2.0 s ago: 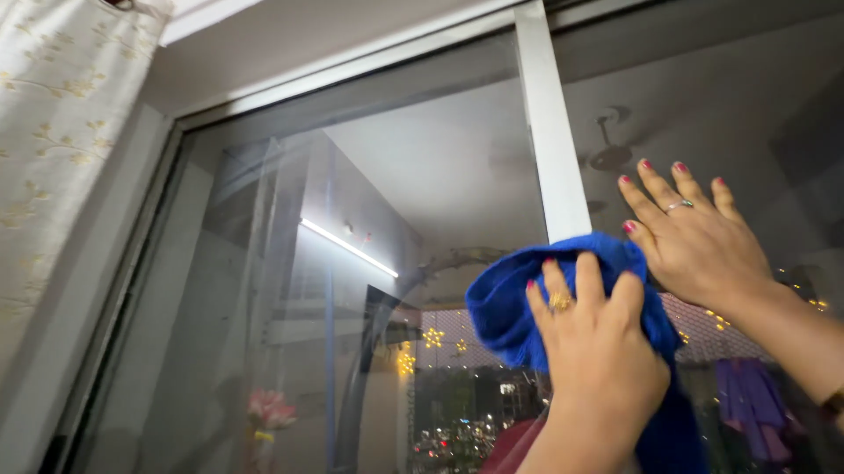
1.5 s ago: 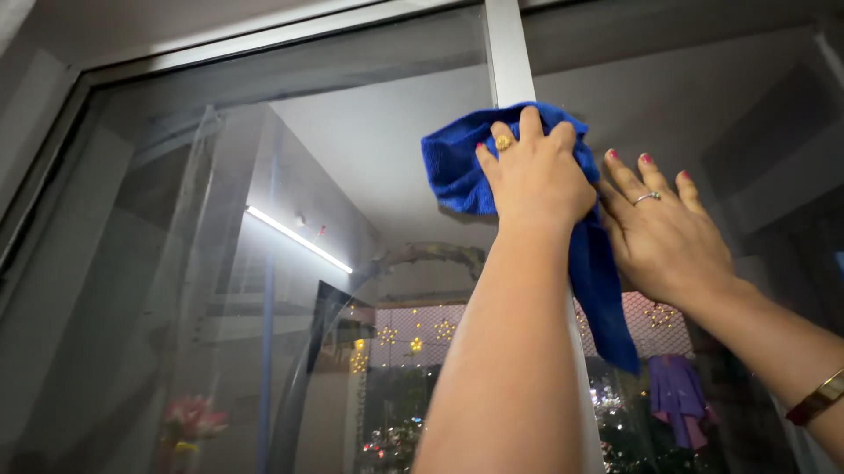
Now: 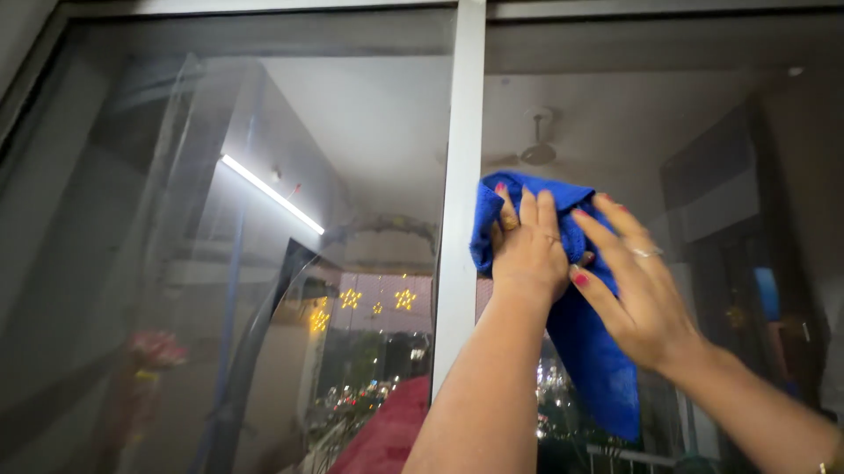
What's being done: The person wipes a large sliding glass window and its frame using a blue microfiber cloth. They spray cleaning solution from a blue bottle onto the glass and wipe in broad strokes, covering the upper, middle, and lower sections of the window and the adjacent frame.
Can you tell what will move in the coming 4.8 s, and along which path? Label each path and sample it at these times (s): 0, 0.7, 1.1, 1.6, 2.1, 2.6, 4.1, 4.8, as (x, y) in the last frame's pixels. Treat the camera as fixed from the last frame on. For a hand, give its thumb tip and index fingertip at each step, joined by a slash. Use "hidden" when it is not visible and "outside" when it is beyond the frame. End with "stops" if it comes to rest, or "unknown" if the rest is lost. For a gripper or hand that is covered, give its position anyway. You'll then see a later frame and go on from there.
blue microfiber cloth: (561, 270) (632, 216) (628, 139) (792, 129) (728, 195) outside (809, 371) outside
left hand: (585, 256)/(541, 189) (631, 183)/(667, 121) (620, 161)/(592, 99) (658, 200)/(651, 132) (777, 139)/(732, 100) outside outside/(821, 354) outside
right hand: (584, 277)/(585, 220) (598, 197)/(585, 152) (571, 145)/(562, 90) (725, 126)/(722, 98) (691, 196)/(674, 158) outside (795, 439)/(763, 388) outside/(841, 340)

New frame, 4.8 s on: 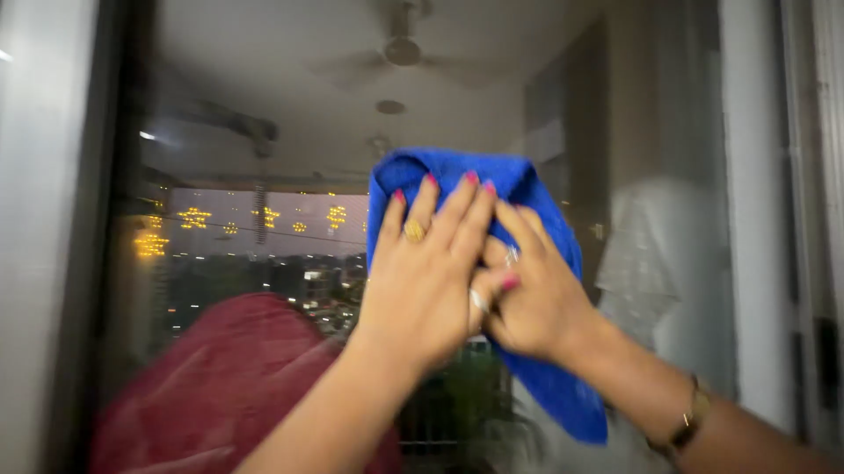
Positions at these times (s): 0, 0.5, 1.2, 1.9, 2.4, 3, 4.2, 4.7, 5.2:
blue microfiber cloth: (481, 257) (700, 272) (776, 240) (732, 26) (740, 99) (757, 339) outside outside outside
left hand: (514, 275)/(486, 189) (758, 289)/(742, 201) (742, 276)/(722, 179) (753, 182)/(694, 88) (723, 200)/(711, 83) (732, 366)/(761, 295) outside outside outside
right hand: (472, 288)/(460, 231) (679, 299)/(669, 253) (743, 218)/(765, 183) (715, 0)/outside (720, 104)/(728, 81) (697, 347)/(714, 303) outside outside outside

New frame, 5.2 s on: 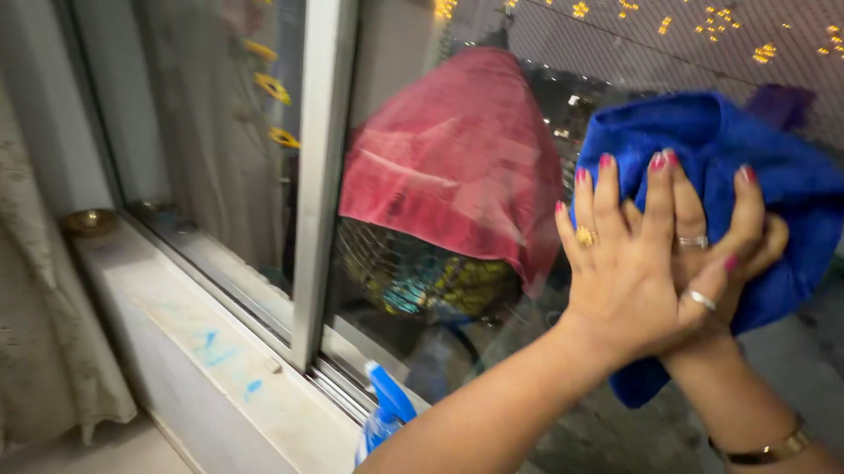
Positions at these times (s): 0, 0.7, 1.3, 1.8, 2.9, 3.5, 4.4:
blue microfiber cloth: (699, 211) (393, 238) (381, 299) (353, 285) (361, 284) (535, 403) (681, 454)
left hand: (731, 266)/(656, 171) (400, 254)/(341, 216) (406, 302)/(356, 281) (361, 280)/(335, 266) (402, 277)/(349, 239) (610, 436)/(541, 365) outside/(694, 428)
right hand: (622, 216)/(654, 176) (366, 263)/(341, 231) (386, 340)/(362, 311) (356, 317)/(342, 300) (366, 292)/(338, 269) (533, 414)/(516, 376) (650, 468)/(662, 465)

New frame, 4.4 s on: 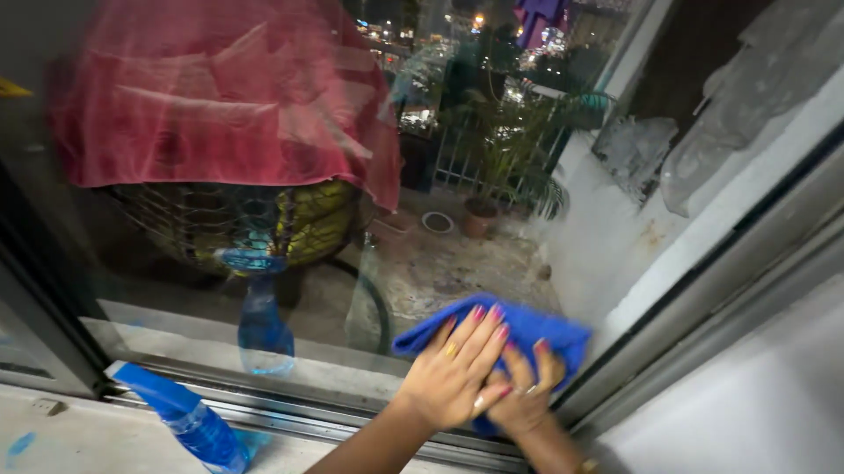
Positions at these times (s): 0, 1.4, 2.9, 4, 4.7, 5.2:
blue microfiber cloth: (498, 349) (473, 348) (46, 374) (142, 183) (527, 195) (570, 158)
sliding glass window panel with black latch: (382, 171) (382, 171) (382, 171) (382, 171) (382, 171) (302, 129)
left hand: (505, 388)/(500, 327) (475, 378)/(465, 318) outside/(30, 377) (177, 185)/(12, 103) (618, 269)/(644, 122) (612, 193)/(686, 106)
right hand: (481, 368)/(490, 361) (431, 359)/(452, 335) (13, 438)/outside (175, 234)/(118, 167) (617, 207)/(693, 157) (610, 194)/(674, 129)

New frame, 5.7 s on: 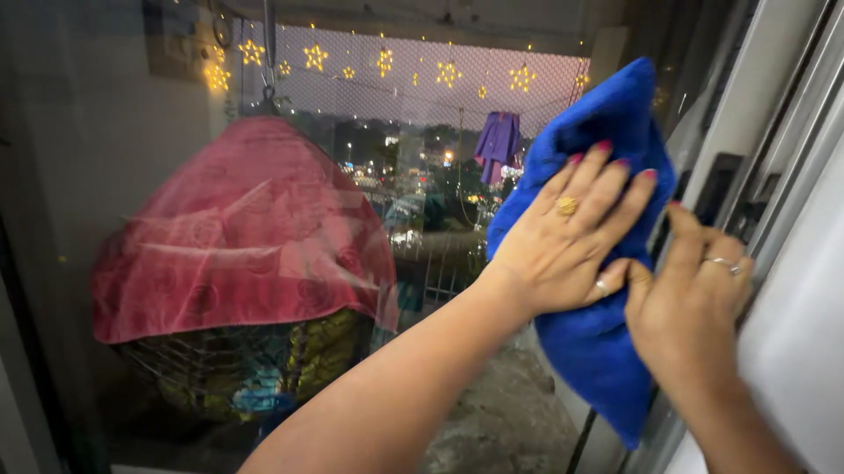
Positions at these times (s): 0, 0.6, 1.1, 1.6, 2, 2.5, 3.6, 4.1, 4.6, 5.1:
blue microfiber cloth: (591, 244) (410, 215) (526, 207) (537, 186) (610, 8) outside outside outside outside (647, 2)
sliding glass window panel with black latch: (363, 224) (233, 133) outside stops
left hand: (627, 264)/(648, 176) (439, 218)/(450, 135) (588, 178)/(649, 87) (611, 90)/outside (624, 82)/outside (605, 84)/outside outside outside outside (661, 24)/outside
right hand: (629, 259)/(675, 206) (473, 259)/(506, 202) (524, 209)/(590, 137) (549, 135)/(590, 113) outside outside outside outside outside outside

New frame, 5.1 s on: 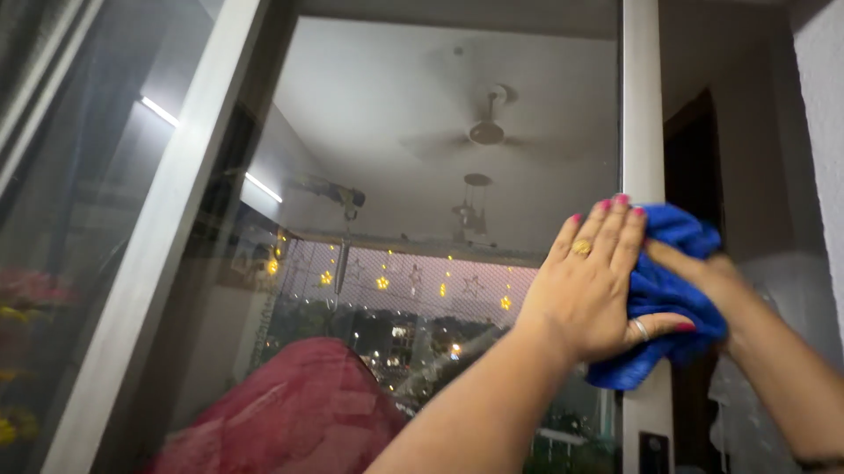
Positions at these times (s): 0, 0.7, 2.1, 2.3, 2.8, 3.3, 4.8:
blue microfiber cloth: (659, 292) (618, 401) outside outside outside outside outside
left hand: (686, 327)/(628, 207) outside/(567, 330) outside outside outside outside outside
right hand: (652, 244)/(641, 232) (621, 325)/(607, 310) (620, 458)/(618, 440) (621, 468)/(616, 445) outside outside outside

